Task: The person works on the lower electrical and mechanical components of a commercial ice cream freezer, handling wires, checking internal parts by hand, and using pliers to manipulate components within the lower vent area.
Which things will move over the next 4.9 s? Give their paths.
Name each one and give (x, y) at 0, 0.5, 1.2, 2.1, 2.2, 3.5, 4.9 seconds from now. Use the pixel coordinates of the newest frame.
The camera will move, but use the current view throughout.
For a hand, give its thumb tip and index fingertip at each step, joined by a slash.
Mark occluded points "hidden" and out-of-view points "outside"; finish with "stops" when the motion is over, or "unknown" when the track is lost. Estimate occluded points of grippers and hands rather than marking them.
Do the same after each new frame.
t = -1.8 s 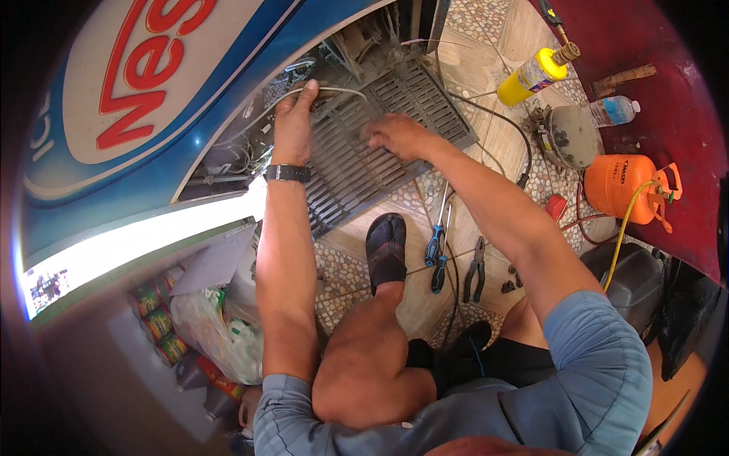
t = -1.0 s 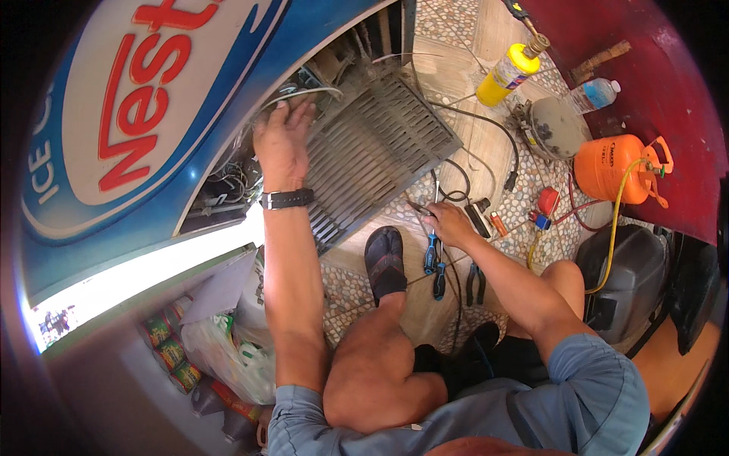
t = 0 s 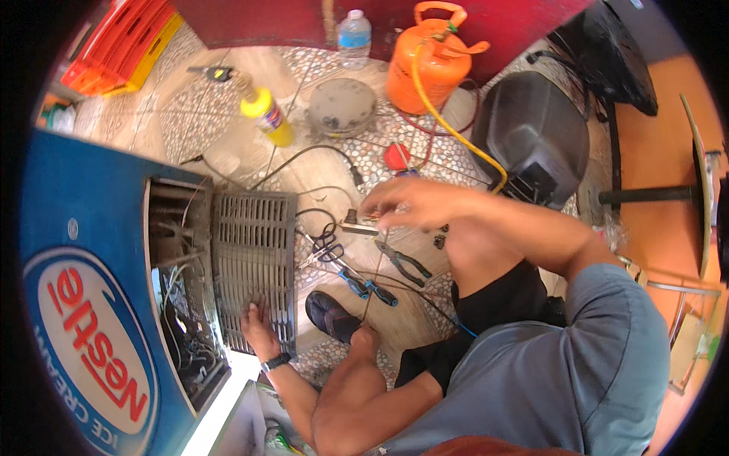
small white flux jar: hidden hidden (533, 121) (496, 134) (498, 137) (295, 315) (272, 295)
left hand: (250, 306)/(249, 297) (191, 247)/(189, 234) (248, 202)/(238, 188) (242, 295)/(233, 282) (249, 297)/(239, 285) (316, 295)/(296, 292) (308, 280)/(274, 270)
right hand: (387, 225)/(371, 211) (506, 200)/(508, 184) (571, 140)/(575, 128) (488, 142)/(489, 117) (492, 146)/(491, 121) (301, 315)/(290, 286) (311, 271)/(288, 249)

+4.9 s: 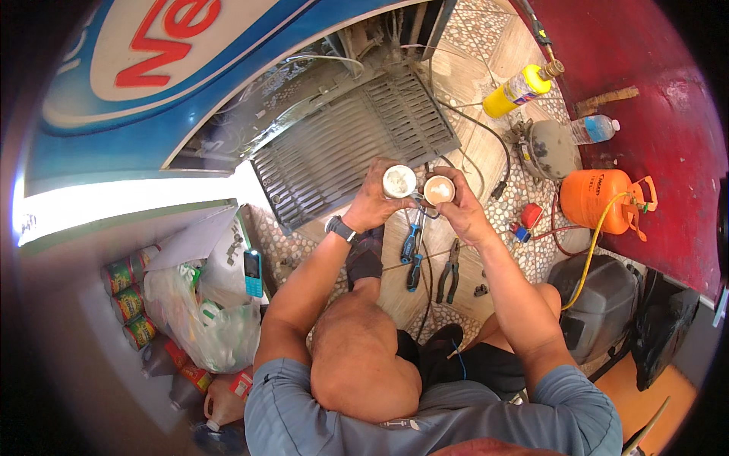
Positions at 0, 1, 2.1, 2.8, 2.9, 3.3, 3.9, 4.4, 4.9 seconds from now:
small white flux jar: (399, 181) (487, 144) (493, 145) stops
round cream jar lid: (439, 189) hidden (496, 162) stops
white cigarette: hidden hidden hidden (578, 115) (615, 121) hidden hidden hidden hidden
left hand: (418, 206)/(401, 166) (379, 216)/(364, 192) (350, 221)/(345, 213) (572, 151)/(561, 162) (613, 161)/(603, 167) (647, 220)/(636, 211) (654, 267)/(654, 237) (627, 148)/(616, 141) (605, 81)/(606, 96)
right hand: (434, 205)/(436, 170) (475, 155)/(494, 139) (463, 173)/(467, 171) (496, 255)/(495, 247) (507, 264)/(508, 256) (518, 287)/(516, 274) (556, 263)/(541, 218) (528, 247)/(512, 243) (516, 245)/(505, 224)

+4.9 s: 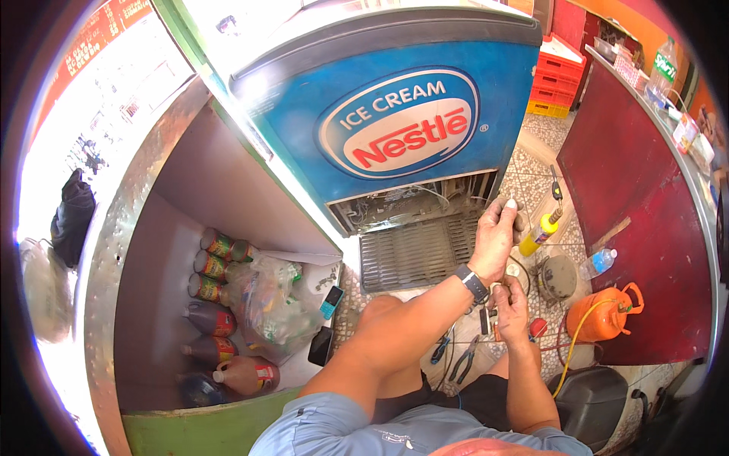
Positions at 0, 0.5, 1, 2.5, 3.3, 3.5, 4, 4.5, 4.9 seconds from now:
small copper tube fitting: hidden (493, 276) hidden hidden (491, 330) (494, 333) (500, 315) (507, 286) (519, 275)
left hand: (513, 202)/(520, 208) (497, 188)/(506, 196) (496, 186)/(500, 190) (434, 161)/(421, 147) (477, 189)/(477, 178) (489, 193)/(490, 183) (494, 202)/(497, 195) (506, 267)/(511, 253) (520, 278)/(525, 269)
right hand: (496, 287)/(493, 280) (488, 280)/(487, 271) (492, 269)/(490, 261) (509, 294)/(507, 291) (498, 327)/(503, 326) (503, 329)/(509, 327) (491, 328)/(493, 323) (511, 288)/(511, 284) (518, 282)/(521, 276)

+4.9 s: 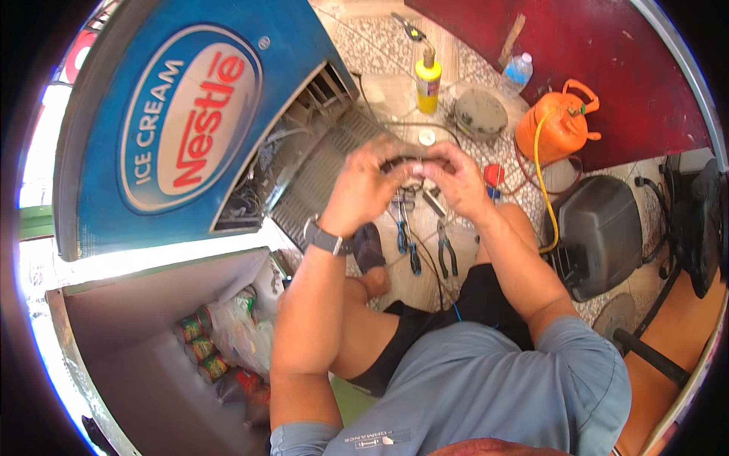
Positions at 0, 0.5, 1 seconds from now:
dark-handled pliers: (445, 247) (439, 246) (430, 261)
small copper tube fitting: (417, 162) (379, 132) (378, 154)
left hand: (417, 168)/(418, 154) (392, 135)/(387, 127) (381, 160)/(379, 152)
right hand: (423, 168)/(423, 158) (439, 256)/(455, 244) (428, 247)/(427, 248)

